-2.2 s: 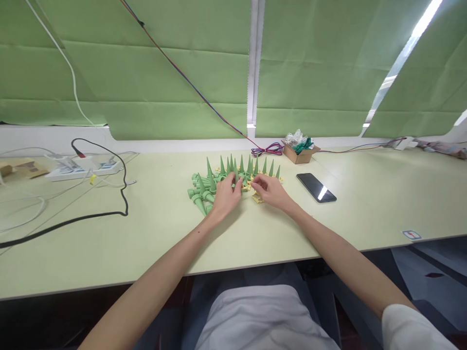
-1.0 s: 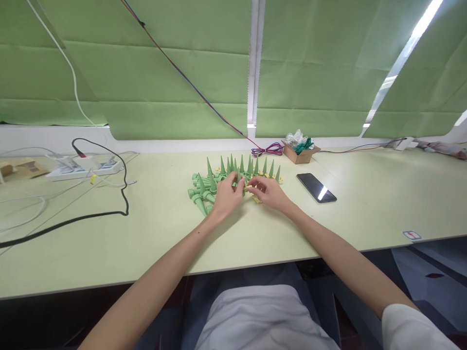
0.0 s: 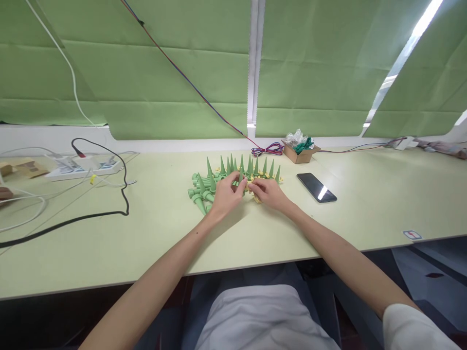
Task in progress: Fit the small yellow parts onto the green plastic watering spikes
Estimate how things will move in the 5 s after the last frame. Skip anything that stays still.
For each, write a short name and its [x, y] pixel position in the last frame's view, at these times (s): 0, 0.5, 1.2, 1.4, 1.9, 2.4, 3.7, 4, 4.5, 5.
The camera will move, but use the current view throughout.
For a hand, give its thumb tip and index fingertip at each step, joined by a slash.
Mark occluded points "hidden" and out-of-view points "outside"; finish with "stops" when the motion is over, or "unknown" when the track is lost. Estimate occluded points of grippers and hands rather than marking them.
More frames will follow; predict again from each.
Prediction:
right hand: [249, 184]/[255, 196] [247, 189]/[249, 186] [249, 184]/[256, 197] [250, 182]/[255, 194] [249, 186]/[252, 192] [247, 187]/[249, 188] [249, 187]/[254, 194] [249, 186]/[255, 197] [248, 190]/[250, 189] [249, 191]/[254, 194]

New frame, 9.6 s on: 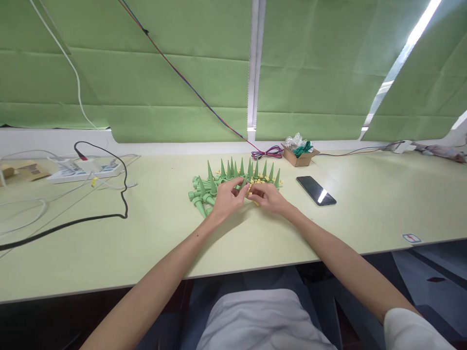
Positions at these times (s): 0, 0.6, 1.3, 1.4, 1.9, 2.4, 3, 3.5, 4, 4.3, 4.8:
green plastic watering spike: [239, 187] [239, 187] [235, 185] [235, 185] [236, 187] [237, 188] [242, 191] [244, 190] [267, 171] [270, 170] [266, 176]
left hand: [250, 186]/[247, 190] [250, 185]/[246, 190] [246, 179]/[244, 188] [245, 178]/[244, 187] [247, 179]/[248, 187] [250, 182]/[246, 192] [252, 187]/[250, 197] [253, 185]/[255, 190] [250, 182]/[249, 191] [252, 184]/[250, 194] [255, 196]/[253, 205]
right hand: [248, 196]/[254, 200] [248, 197]/[254, 200] [246, 196]/[254, 201] [245, 197]/[253, 202] [242, 201]/[252, 206] [244, 200]/[255, 206] [248, 197]/[256, 202] [250, 194]/[258, 200] [265, 172]/[266, 177] [267, 172]/[267, 174] [262, 176]/[264, 181]

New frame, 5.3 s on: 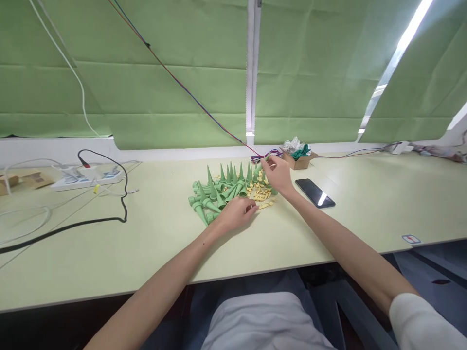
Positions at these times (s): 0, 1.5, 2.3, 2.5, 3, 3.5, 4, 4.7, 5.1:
green plastic watering spike: [263, 165] [250, 165] stops
green plastic watering spike: hidden [239, 190] [240, 189] [240, 190] [248, 189] [249, 191] [251, 191] [245, 188] [247, 188]
left hand: [257, 206]/[255, 215] [258, 207]/[254, 217] [260, 215]/[252, 225] [261, 216]/[252, 226] [258, 210]/[252, 220] [251, 196]/[251, 191] [251, 197]/[253, 185] [250, 194]/[249, 178] [252, 195]/[250, 179]
right hand: [263, 159]/[268, 168] [253, 158]/[254, 157] [247, 194]/[244, 192] [247, 193]/[244, 191] [250, 191]/[247, 190] [260, 186]/[260, 187] [258, 185]/[256, 191] [252, 199]/[254, 191] [253, 199]/[254, 194]

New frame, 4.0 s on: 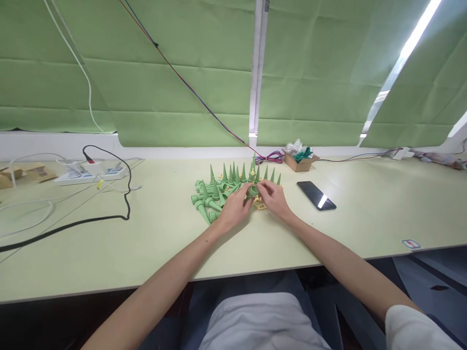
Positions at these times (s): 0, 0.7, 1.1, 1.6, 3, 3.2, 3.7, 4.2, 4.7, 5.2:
right hand: [259, 185]/[257, 191] [253, 199]/[255, 191] [254, 199]/[255, 195] [251, 202]/[247, 200] unknown

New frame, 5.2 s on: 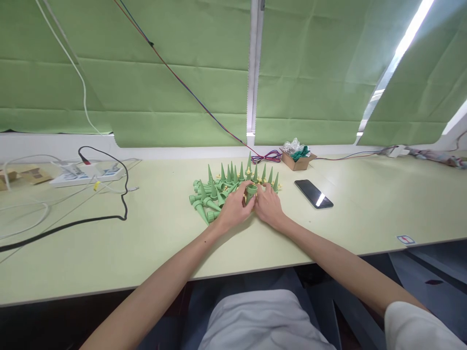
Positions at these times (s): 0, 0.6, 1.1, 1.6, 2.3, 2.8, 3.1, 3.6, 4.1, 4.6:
green plastic watering spike: [251, 191] [251, 191] [251, 191] [242, 184] [245, 191] [252, 194] [253, 194] [246, 196] [247, 196] [252, 197]
left hand: [255, 198]/[254, 185] [255, 197]/[254, 184] [254, 198]/[255, 185] [249, 191]/[245, 180] [253, 196]/[250, 187] [254, 200]/[257, 189] [255, 201]/[258, 189] [253, 191]/[247, 183] [251, 194]/[248, 186] [253, 189]/[247, 190]
right hand: [256, 195]/[256, 188] [256, 193]/[257, 189] [253, 202]/[249, 196] [257, 195]/[254, 192] [252, 208]/[254, 206] [253, 204]/[256, 207] [254, 205]/[253, 207] [251, 196]/[251, 200] [254, 188]/[255, 190] [255, 188]/[253, 189]

